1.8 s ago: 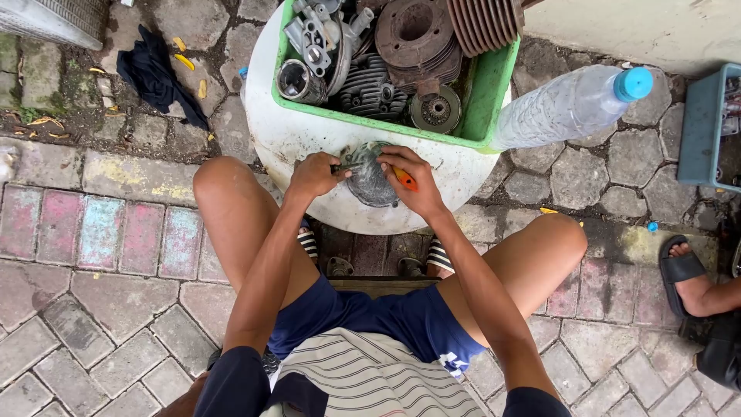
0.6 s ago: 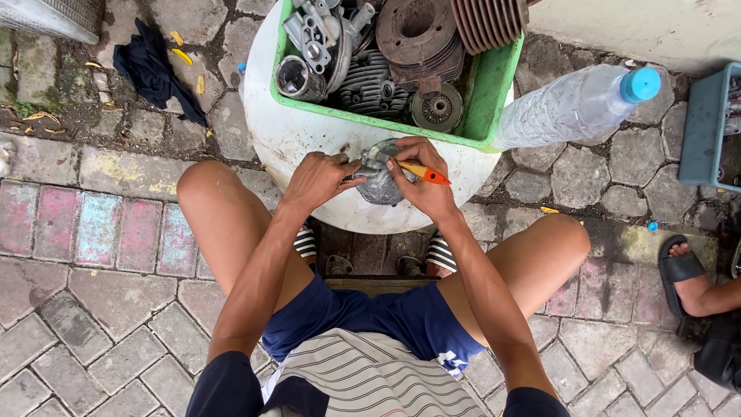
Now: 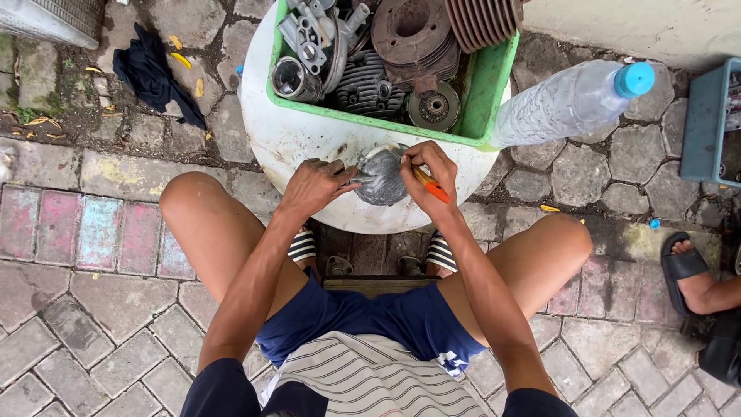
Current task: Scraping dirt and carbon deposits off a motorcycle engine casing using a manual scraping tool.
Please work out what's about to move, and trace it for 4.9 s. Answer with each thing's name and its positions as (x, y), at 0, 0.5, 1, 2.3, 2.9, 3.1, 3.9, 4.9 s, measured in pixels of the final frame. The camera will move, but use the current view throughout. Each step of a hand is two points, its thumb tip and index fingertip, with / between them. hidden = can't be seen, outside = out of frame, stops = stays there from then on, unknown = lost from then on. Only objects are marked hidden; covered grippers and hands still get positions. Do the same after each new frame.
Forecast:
small brush with orange-tipped handle: (421, 177) (434, 177) (425, 188) (460, 170) (428, 188) (407, 196) (374, 221) (383, 224)
left hand: (358, 185)/(353, 174) (356, 187)/(353, 176) (357, 187)/(353, 177) (357, 187)/(353, 176) (351, 176)/(346, 165) (351, 176)/(344, 167) (338, 180)/(340, 162) (338, 176)/(345, 161)
right hand: (408, 155)/(416, 166) (422, 156)/(430, 169) (407, 166)/(415, 174) (448, 156)/(448, 169) (414, 176)/(422, 175) (397, 194)/(391, 187) (364, 215)/(357, 208) (374, 222)/(368, 217)

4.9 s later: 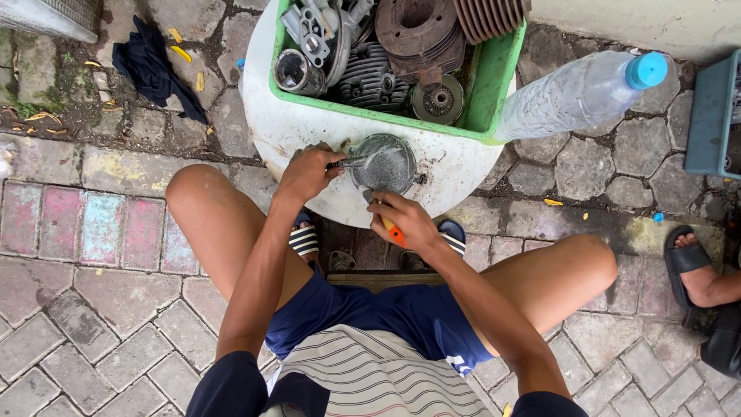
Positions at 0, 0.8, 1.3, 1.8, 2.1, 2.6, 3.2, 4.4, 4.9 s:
small brush with orange-tipped handle: (386, 219) (421, 185) (403, 190) (411, 191) (407, 193) (421, 174) (405, 181) (375, 199) (384, 167)
left hand: (340, 170)/(347, 155) (360, 175)/(355, 149) (361, 175)/(356, 148) (359, 176)/(355, 149) (360, 177)/(355, 149) (361, 178)/(354, 149) (363, 176)/(356, 147) (341, 172)/(336, 159) (342, 170)/(337, 159)
right hand: (376, 217)/(371, 211) (409, 170)/(400, 171) (385, 186)/(383, 182) (391, 183)/(402, 188) (389, 184)/(398, 188) (398, 164)/(396, 171) (387, 175)/(381, 168) (355, 192)/(352, 186) (362, 159)/(362, 164)

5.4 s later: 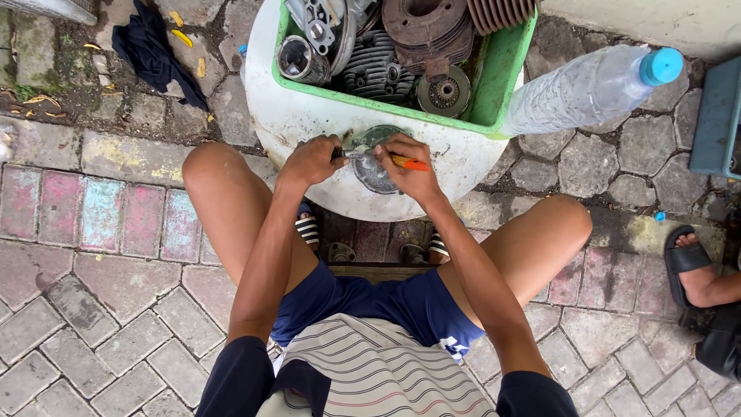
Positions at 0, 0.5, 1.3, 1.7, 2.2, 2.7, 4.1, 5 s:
small brush with orange-tipped handle: (391, 159) (397, 186) (426, 186) (421, 200) (437, 180) (423, 198) (395, 223) (363, 210)
left hand: (347, 162)/(339, 153) (363, 155)/(352, 142) (373, 161)/(360, 136) (372, 160)/(360, 136) (374, 160)/(361, 135) (373, 162)/(361, 136) (369, 159)/(361, 133) (357, 154)/(357, 141)
right hand: (376, 147)/(377, 157) (379, 177)/(374, 178) (408, 175)/(402, 168) (401, 187)/(395, 181) (431, 167)/(417, 167) (406, 183)/(400, 179) (384, 205)/(379, 197) (359, 194)/(353, 184)

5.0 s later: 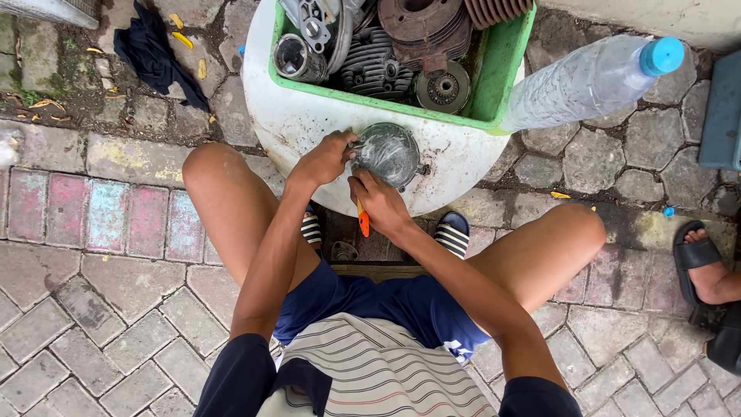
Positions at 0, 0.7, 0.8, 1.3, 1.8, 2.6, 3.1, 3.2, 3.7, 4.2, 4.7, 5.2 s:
small brush with orange-tipped handle: (361, 207) (368, 212) (375, 215) (420, 213) (402, 228) (422, 196) (421, 195) (419, 192) (410, 188) (402, 194) (406, 193) (407, 181)
left hand: (355, 152)/(354, 138) (355, 152)/(354, 140) (355, 151)/(354, 140) (354, 150)/(354, 137) (358, 153)/(354, 138) (362, 157)/(355, 140) (361, 157)/(355, 139) (362, 158)/(355, 139) (366, 162)/(355, 141) stops
right hand: (357, 192)/(351, 182) (363, 197)/(357, 186) (367, 201)/(364, 191) (405, 199)/(405, 192) (383, 214)/(380, 208) (414, 191)/(408, 178) (411, 188)/(402, 177) (410, 184)/(404, 173) (398, 181)/(391, 169) (392, 187)/(382, 180) (394, 190)/(384, 179) (398, 181)/(384, 168)

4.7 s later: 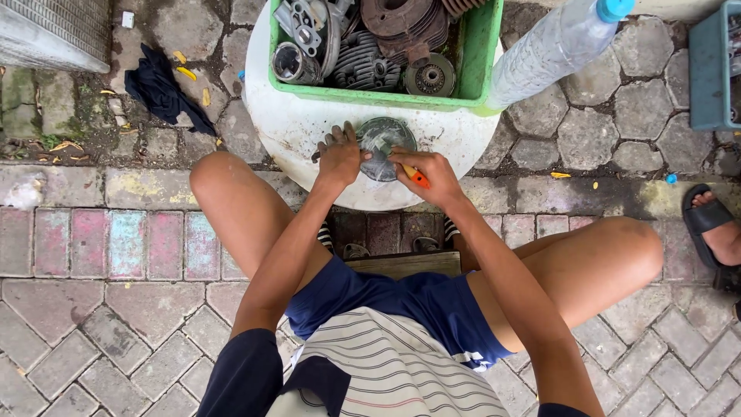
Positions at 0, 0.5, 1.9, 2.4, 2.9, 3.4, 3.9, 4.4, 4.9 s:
small brush with orange-tipped handle: (408, 169) (407, 157) (402, 135) (407, 130) (415, 154) (414, 151) (417, 150) (408, 147) (397, 160)
left hand: (373, 153)/(347, 127) (370, 155)/(344, 127) (379, 161)/(348, 132) (376, 164)/(342, 127) (381, 165)/(354, 128) (378, 171)/(356, 132) (383, 171)/(359, 135) (378, 176)/(357, 136) (365, 183)/(342, 146)
right hand: (395, 167)/(386, 158) (398, 158)/(384, 148) (394, 136)/(381, 127) (397, 130)/(387, 120) (403, 155)/(394, 151) (403, 148)/(393, 141) (409, 144)/(398, 138) (399, 144)/(388, 137) (384, 156)/(375, 153)

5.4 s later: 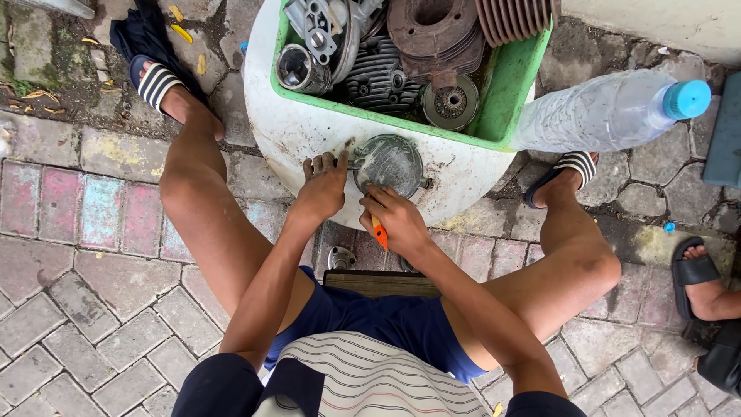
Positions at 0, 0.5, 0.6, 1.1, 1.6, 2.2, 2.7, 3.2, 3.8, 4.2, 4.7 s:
round grey metal engine casing: (386, 166) (383, 169) (384, 169) (384, 168) (385, 169) (392, 172) (396, 175) stops
small brush with orange-tipped handle: (376, 222) (414, 192) (414, 200) (410, 190) (427, 170) (441, 179) (425, 189) (422, 192) (423, 197) (423, 196) (426, 185)
left hand: (334, 193)/(343, 157) (340, 194)/(342, 156) (342, 194)/(343, 156) (356, 175)/(336, 157) (361, 168)/(355, 155) (367, 178)/(363, 165) (366, 187)/(365, 173) (363, 189)/(363, 177) (367, 189)/(366, 181) (366, 187)/(364, 174) (369, 186)/(364, 172)
right hand: (367, 210)/(360, 204) (408, 184)/(396, 178) (402, 196)/(392, 192) (393, 179)/(386, 170) (416, 166)/(411, 167) (422, 176)/(417, 170) (406, 177)/(399, 176) (411, 178)/(398, 181) (405, 186)/(394, 191) (410, 181)/(398, 186) (417, 173)/(399, 182)

